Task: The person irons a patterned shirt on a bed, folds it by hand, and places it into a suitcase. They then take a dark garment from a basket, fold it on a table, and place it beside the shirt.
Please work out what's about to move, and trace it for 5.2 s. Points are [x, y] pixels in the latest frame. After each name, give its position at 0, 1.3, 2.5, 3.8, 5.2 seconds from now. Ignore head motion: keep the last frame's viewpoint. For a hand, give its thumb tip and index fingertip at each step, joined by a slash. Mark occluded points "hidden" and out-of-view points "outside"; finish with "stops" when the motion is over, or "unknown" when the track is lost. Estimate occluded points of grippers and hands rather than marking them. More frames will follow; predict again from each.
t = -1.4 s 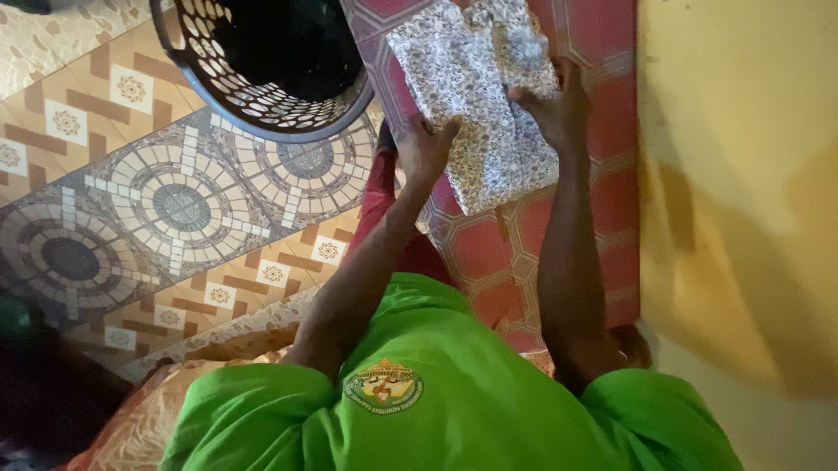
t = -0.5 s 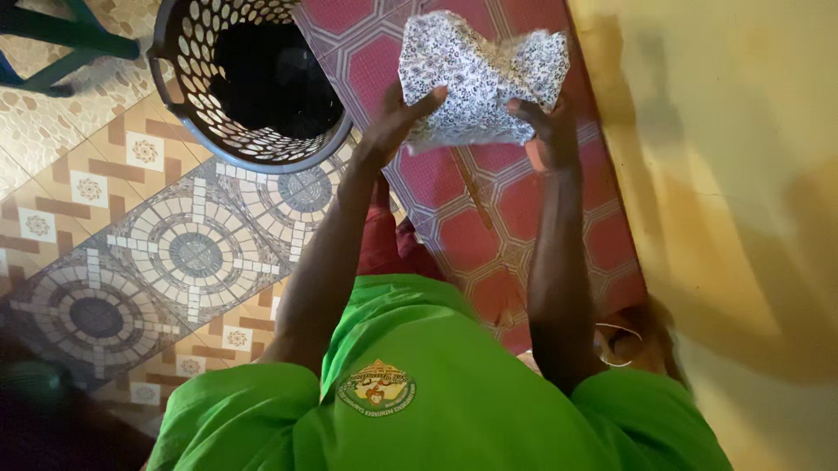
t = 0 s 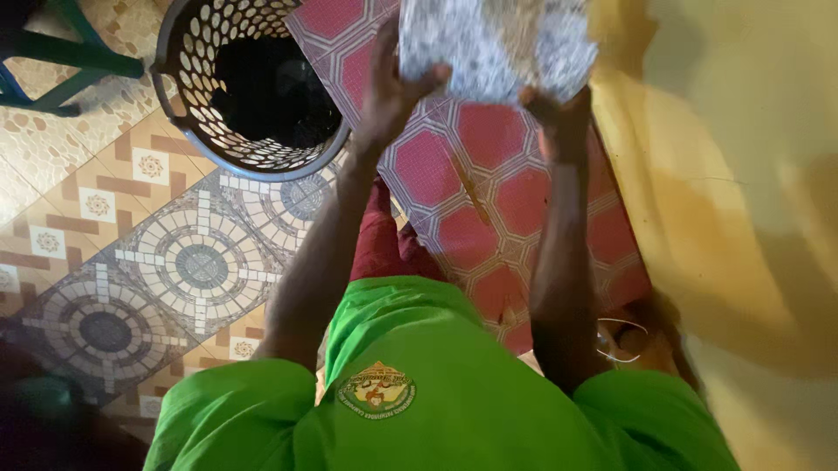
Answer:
white and blue patterned shirt: [495, 46] [453, 129] [241, 275] outside outside
left hand: [445, 79]/[410, 8] [457, 144]/[426, 137] [209, 343]/[214, 307] outside outside
right hand: [528, 94]/[561, 49] [482, 150]/[505, 132] [221, 241]/[199, 233] outside outside

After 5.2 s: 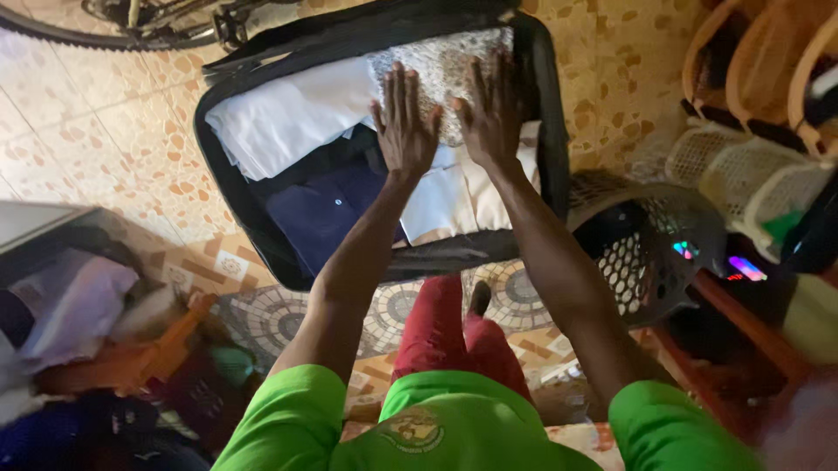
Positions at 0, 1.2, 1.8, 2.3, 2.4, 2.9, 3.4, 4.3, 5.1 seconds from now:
white and blue patterned shirt: [443, 81] [463, 148] stops
dark garment: [609, 235] [609, 235] [583, 241] [616, 273] [612, 275] [610, 255] [587, 241] [635, 302] outside
left hand: [439, 105]/[409, 67] [593, 324]/[589, 308] [545, 268]/[539, 256] [574, 291]/[568, 278] [583, 304]/[576, 289] [566, 261]/[558, 244] [549, 231]/[543, 222] [591, 331]/[583, 330] outside
right hand: [456, 99]/[475, 58] [592, 317]/[593, 312] [549, 245]/[550, 242] [582, 323]/[575, 314] [598, 328]/[585, 317] [619, 280]/[630, 282] [575, 222]/[581, 218] [625, 318]/[616, 312] outside

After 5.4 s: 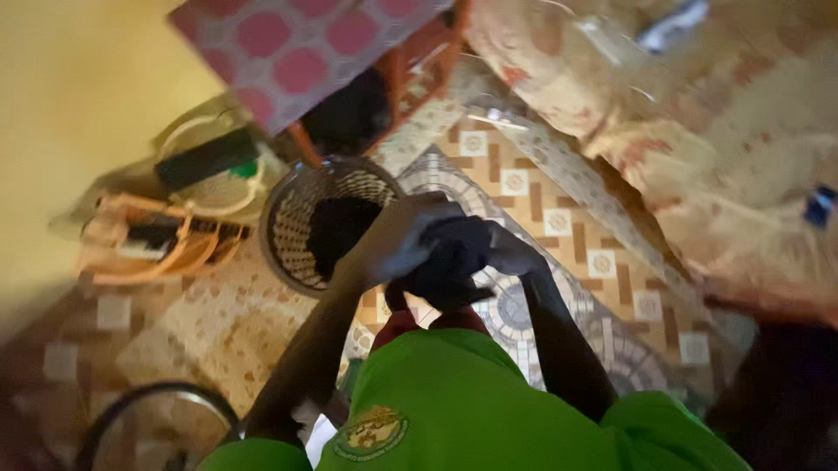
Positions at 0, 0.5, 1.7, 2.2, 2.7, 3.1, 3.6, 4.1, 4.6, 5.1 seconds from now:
dark garment: [445, 259] [635, 261] [753, 234] [768, 203] [809, 207] outside [810, 275] [750, 183] [654, 75] outside
left hand: [445, 240]/[463, 220] [668, 234]/[685, 210] [762, 168]/[733, 170] [784, 148]/[786, 136] [787, 162]/[763, 149] [828, 154]/outside [752, 235]/[786, 204] [671, 102]/[689, 87] [595, 50]/[596, 31] outside
right hand: [462, 259]/[446, 239] [647, 277]/[657, 254] outside outside outside outside outside outside [794, 64]/[790, 71] outside

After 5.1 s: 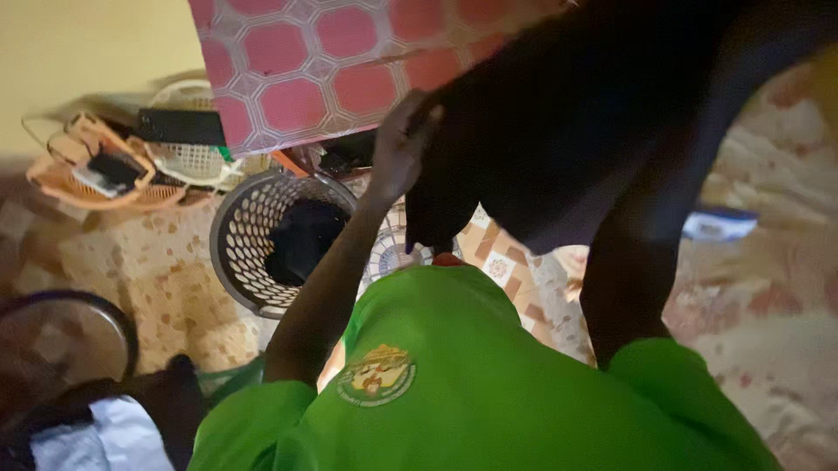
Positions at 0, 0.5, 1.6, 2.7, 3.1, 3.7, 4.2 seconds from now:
dark garment: [563, 124] outside [356, 21] [389, 81] [398, 103] [399, 86] [388, 59]
left hand: [441, 116]/[440, 112] [286, 127]/[289, 140] [287, 2]/outside [343, 168]/[326, 155] [362, 171]/[348, 169] [316, 166]/[315, 162] [280, 67]/[282, 62]
right hand: [709, 22]/[734, 16] outside outside [471, 76]/[495, 58] [492, 92]/[521, 88] [531, 66]/[529, 64] [514, 44]/[512, 38]

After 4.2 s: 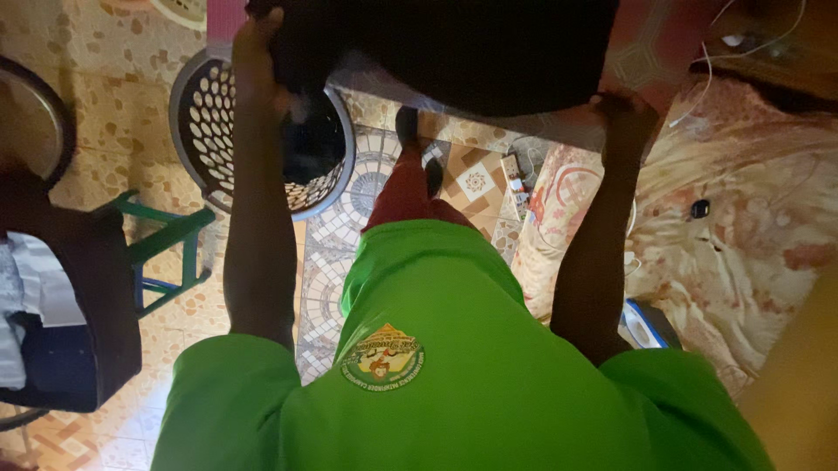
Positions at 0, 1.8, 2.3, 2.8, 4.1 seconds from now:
dark garment: [439, 52] outside outside outside outside
right hand: [601, 100]/[603, 92] [536, 29]/[547, 5] [498, 10]/[509, 6] outside [522, 43]/[524, 15]

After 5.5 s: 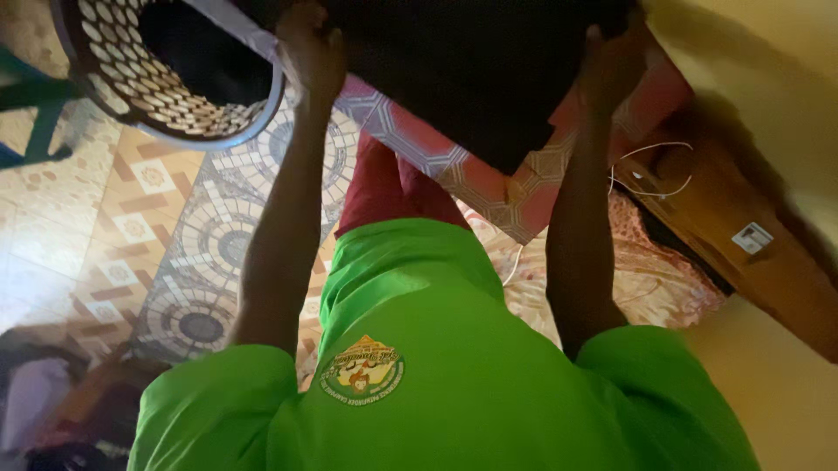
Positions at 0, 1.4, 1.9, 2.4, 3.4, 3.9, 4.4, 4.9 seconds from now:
dark garment: [465, 65] [422, 14] outside outside [367, 8] [399, 33] outside outside
right hand: [584, 29]/[609, 23] outside outside outside [510, 74]/[515, 60] [567, 44]/[582, 41] outside outside

